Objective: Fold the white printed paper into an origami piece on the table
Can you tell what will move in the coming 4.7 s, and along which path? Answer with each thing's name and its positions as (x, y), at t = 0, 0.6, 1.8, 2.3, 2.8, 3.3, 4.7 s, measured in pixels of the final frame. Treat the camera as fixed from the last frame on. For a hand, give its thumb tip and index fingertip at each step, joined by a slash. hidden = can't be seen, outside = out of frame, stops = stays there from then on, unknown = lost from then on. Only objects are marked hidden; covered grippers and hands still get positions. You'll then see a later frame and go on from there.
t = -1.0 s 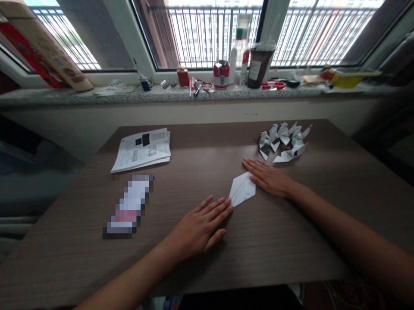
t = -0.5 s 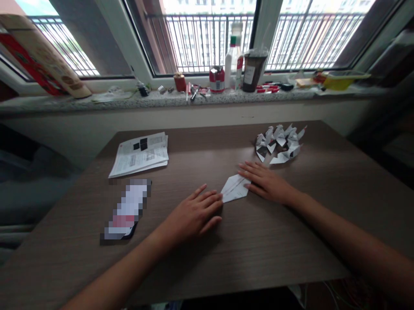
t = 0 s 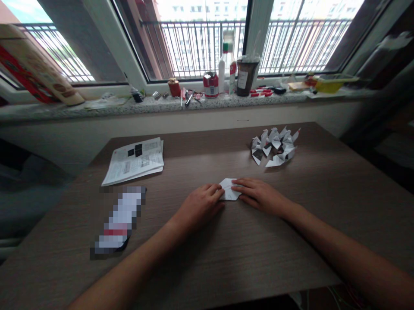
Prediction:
left hand: (222, 204)/(226, 194) (221, 198)/(225, 194) (214, 189)/(217, 187) (214, 190)/(217, 188) (220, 202)/(225, 191) (227, 206)/(228, 186) (229, 202)/(230, 189)
right hand: (242, 198)/(230, 189) (242, 196)/(231, 186) (243, 187)/(235, 178) (237, 200)/(230, 195) (239, 200)/(231, 192) (239, 197)/(231, 186) (243, 196)/(240, 193)

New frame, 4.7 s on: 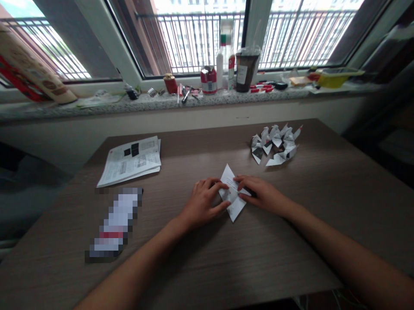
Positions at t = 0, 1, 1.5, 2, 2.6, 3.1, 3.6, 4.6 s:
left hand: (228, 203)/(229, 189) (219, 205)/(231, 198) (219, 204)/(231, 198) (227, 216)/(229, 204) (221, 202)/(230, 195) (222, 197)/(226, 194) (222, 192)/(225, 194) (220, 185)/(221, 179)
right hand: (242, 196)/(239, 193) (243, 211)/(235, 204) (242, 209)/(235, 209) (241, 206)/(239, 208) (241, 201)/(233, 193) (239, 194)/(232, 193) (235, 190)/(233, 191) (234, 186)/(229, 178)

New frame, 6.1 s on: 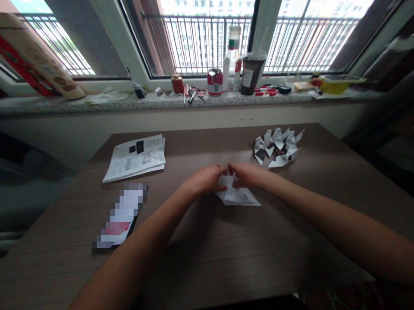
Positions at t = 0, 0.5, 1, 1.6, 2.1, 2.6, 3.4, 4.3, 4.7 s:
white folded origami paper: (235, 192) (233, 191) (232, 192) (232, 193) (232, 194) (232, 197) (231, 196) (231, 205) (230, 202)
left hand: (224, 188)/(228, 175) (225, 189)/(223, 180) (227, 185)/(224, 180) (223, 187)/(223, 184) (219, 191)/(222, 189) (216, 197)/(223, 188) (223, 191)/(229, 186) (231, 189)/(229, 192) (227, 186)/(224, 190)
right hand: (237, 186)/(229, 175) (237, 187)/(233, 182) (235, 186)/(234, 183) (236, 187)/(232, 183) (236, 188)/(231, 185) (236, 192)/(231, 188) (237, 189)/(234, 186) (239, 194)/(237, 193) (244, 187)/(244, 189)

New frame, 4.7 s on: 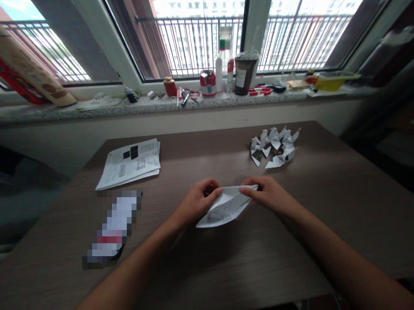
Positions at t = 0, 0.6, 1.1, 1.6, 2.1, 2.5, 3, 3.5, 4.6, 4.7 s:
white folded origami paper: (227, 207) (229, 215) (225, 220) (228, 220) (234, 192) (239, 205) stops
left hand: (223, 190)/(221, 194) (227, 195)/(225, 199) (229, 197)/(228, 201) (230, 194)/(229, 200) (220, 195)/(225, 186) (221, 195)/(229, 192) (219, 188)/(224, 187) (214, 185)/(222, 185) (212, 181)/(219, 182) (213, 180)/(220, 183)
right hand: (241, 190)/(241, 192) (241, 188)/(241, 192) (241, 190)/(238, 200) (237, 197)/(239, 201) (247, 182)/(248, 187) (241, 195)/(239, 197) (238, 198)/(237, 201) stops

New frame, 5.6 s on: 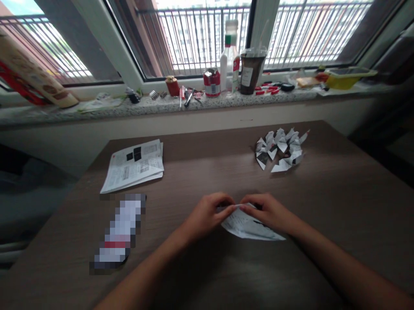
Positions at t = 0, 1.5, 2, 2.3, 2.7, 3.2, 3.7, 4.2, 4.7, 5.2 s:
white folded origami paper: (247, 224) (243, 209) (240, 201) (239, 201) (238, 197) (242, 204) (242, 202) (243, 202) (244, 207) (241, 209)
left hand: (236, 208)/(236, 210) (221, 196)/(220, 199) (217, 194)/(218, 196) (219, 198)/(221, 198) (228, 213)/(237, 208) (236, 223)/(248, 213) (238, 219)/(250, 205) (245, 227)/(248, 206) (240, 215)/(246, 209) (230, 205)/(234, 202)
right hand: (241, 208)/(240, 214) (246, 198)/(242, 196) (253, 203)/(251, 194) (248, 215)/(241, 199) (250, 208)/(247, 204) (248, 200)/(244, 192) (249, 203)/(248, 197) (252, 195)/(244, 193) (248, 195)/(245, 197) (249, 200)/(242, 198)

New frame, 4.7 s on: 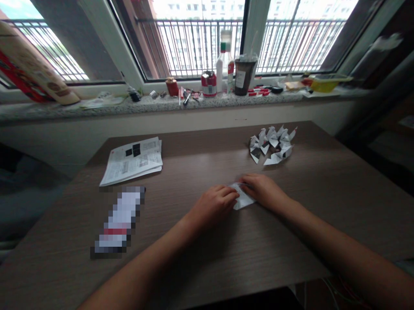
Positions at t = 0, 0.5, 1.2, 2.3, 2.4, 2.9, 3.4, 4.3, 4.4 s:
white folded origami paper: (239, 196) (236, 199) (236, 200) (238, 201) (237, 202) (236, 202) (235, 196) (241, 206) (241, 206)
left hand: (235, 202)/(241, 198) (226, 195)/(230, 192) (229, 201)/(231, 195) (228, 203)/(232, 195) (229, 203)/(232, 195) (228, 196)/(232, 194) (225, 186)/(226, 181) (224, 182)/(223, 178) (223, 181)/(223, 177)
right hand: (242, 186)/(240, 188) (243, 191)/(237, 189) (242, 198)/(237, 194) (238, 194)/(236, 190) (239, 195)/(238, 191) (241, 196)/(238, 190) (238, 189)/(239, 194) (237, 195)/(239, 201) (237, 196)/(238, 202)

